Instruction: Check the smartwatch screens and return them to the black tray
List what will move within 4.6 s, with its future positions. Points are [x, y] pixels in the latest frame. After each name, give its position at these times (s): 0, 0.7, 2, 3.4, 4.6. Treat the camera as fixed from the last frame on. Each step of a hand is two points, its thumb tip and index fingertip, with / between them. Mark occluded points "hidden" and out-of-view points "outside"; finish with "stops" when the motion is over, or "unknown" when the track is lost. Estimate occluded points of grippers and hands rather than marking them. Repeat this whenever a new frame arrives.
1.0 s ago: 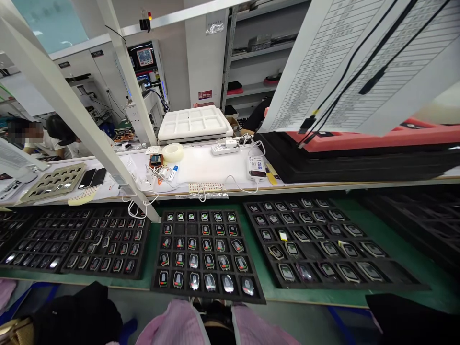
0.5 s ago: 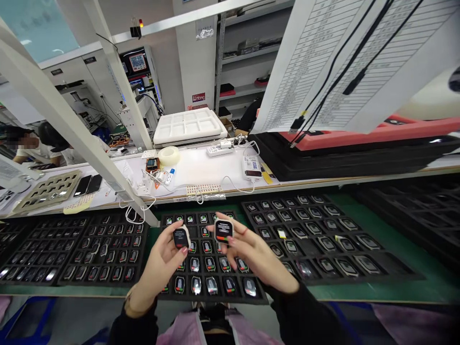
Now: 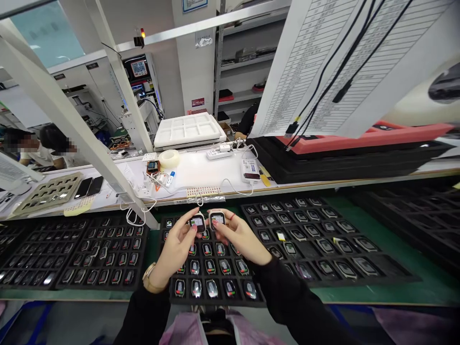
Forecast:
smartwatch with silver case: [197, 223] [193, 198] [191, 195] [184, 196] [176, 211]
smartwatch with silver case: [217, 220] [215, 194] [213, 191] [207, 192] [201, 201]
left hand: [198, 225]/[197, 209] [205, 206]/[195, 183] [200, 202]/[193, 181] [191, 201]/[187, 183] [187, 220]/[169, 185]
right hand: [212, 221]/[209, 213] [222, 187]/[207, 185] [213, 196]/[203, 180] [207, 198]/[198, 181] [200, 205]/[193, 190]

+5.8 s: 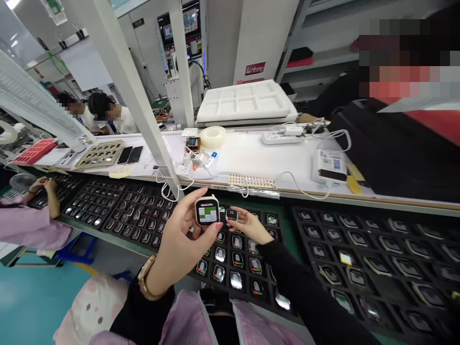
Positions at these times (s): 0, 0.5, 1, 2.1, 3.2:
smartwatch with silver case: [207, 211] [193, 228] [241, 246] [275, 259] [247, 238]
smartwatch with silver case: [231, 215] [221, 219] hidden hidden hidden
left hand: [219, 223]/[204, 190] [205, 238]/[188, 208] [254, 266]/[238, 220] [285, 281]/[273, 230] [266, 274]/[236, 210]
right hand: [225, 221]/[228, 207] [221, 224]/[222, 214] [267, 227]/[233, 210] [302, 235]/[269, 245] [277, 260]/[279, 239]

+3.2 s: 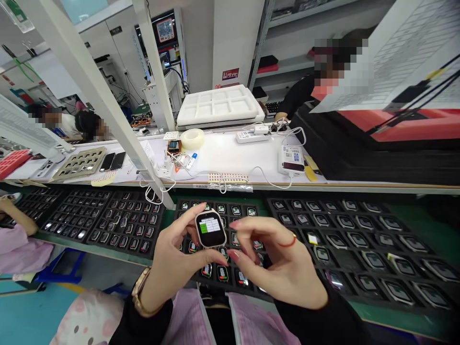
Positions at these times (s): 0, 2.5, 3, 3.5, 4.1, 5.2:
smartwatch with silver case: [211, 229] [184, 119] [180, 117] [188, 127] [241, 225] [239, 229]
clear protective screen film: [227, 253] hidden hidden [266, 246] hidden [254, 254]
left hand: [226, 258]/[202, 205] [196, 134]/[180, 95] [191, 129]/[177, 95] [202, 141]/[186, 106] [243, 238]/[238, 202] [247, 245]/[238, 206]

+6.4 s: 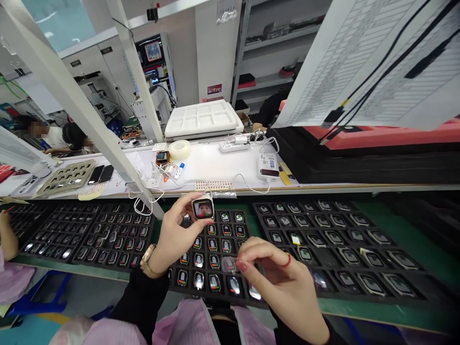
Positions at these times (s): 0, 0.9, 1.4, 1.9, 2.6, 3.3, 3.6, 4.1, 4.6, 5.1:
smartwatch with silver case: [203, 208] [220, 194] [215, 154] [224, 144] [239, 197] [236, 228] [233, 232] [233, 234] [231, 233] [230, 232]
clear protective screen film: [229, 265] [254, 262] [255, 256] [260, 257] [283, 225] [278, 230] [275, 233] [237, 238] [234, 235] [232, 234]
left hand: [211, 220]/[201, 195] [228, 206]/[219, 179] [224, 167]/[214, 135] [233, 160]/[225, 120] [249, 213]/[238, 173] [240, 242]/[235, 207] [245, 250]/[233, 210] [243, 250]/[235, 216] [238, 247]/[234, 215] [235, 245]/[232, 215]
right hand: [237, 257]/[241, 266] [265, 257]/[265, 265] [266, 259]/[265, 264] [272, 256]/[272, 261] [294, 221]/[296, 209] [247, 234]/[235, 221] [283, 228]/[283, 207] [245, 236]/[242, 241] [241, 234]/[240, 241] [241, 234]/[241, 241]

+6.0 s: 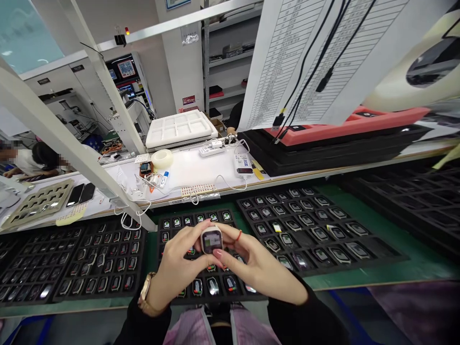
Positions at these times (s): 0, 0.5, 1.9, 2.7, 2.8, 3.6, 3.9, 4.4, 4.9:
smartwatch with silver case: [211, 241] [205, 238] [180, 236] stops
smartwatch with green-lit screen: [166, 224] [166, 224] [166, 224] [166, 224] [166, 224] [168, 223] [169, 223] [178, 237] [187, 251]
smartwatch with green-lit screen: [226, 217] [226, 217] [226, 217] [226, 217] [226, 217] [225, 216] [225, 216] [223, 217] [204, 248]
left hand: [222, 259]/[212, 223] [211, 248]/[204, 219] [181, 239]/[180, 229] [166, 223]/[166, 218] [168, 222]/[167, 219] [171, 227]/[169, 219] [173, 224]/[169, 219] [181, 241]/[176, 232] [192, 258]/[185, 242]
right hand: [214, 250]/[203, 225] [207, 239]/[197, 222] [193, 234]/[189, 227] [230, 214]/[228, 214] [231, 214]/[228, 214] [227, 213]/[228, 216] [223, 211]/[225, 215] [221, 209]/[220, 217] [203, 246]/[200, 243]

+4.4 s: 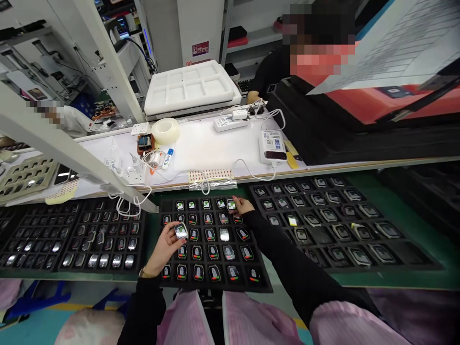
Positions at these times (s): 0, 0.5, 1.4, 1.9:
smartwatch with green-lit screen: [180, 231] [194, 256] [213, 270] [211, 269]
smartwatch with green-lit screen: [231, 205] [214, 251] [230, 266] [229, 266]
left hand: [184, 238]/[179, 224] [200, 269]/[191, 244] [212, 272]/[212, 259] [215, 274]/[212, 261]
right hand: [230, 196]/[227, 203] [212, 249]/[208, 240] [222, 268]/[217, 252] [226, 270]/[218, 250]

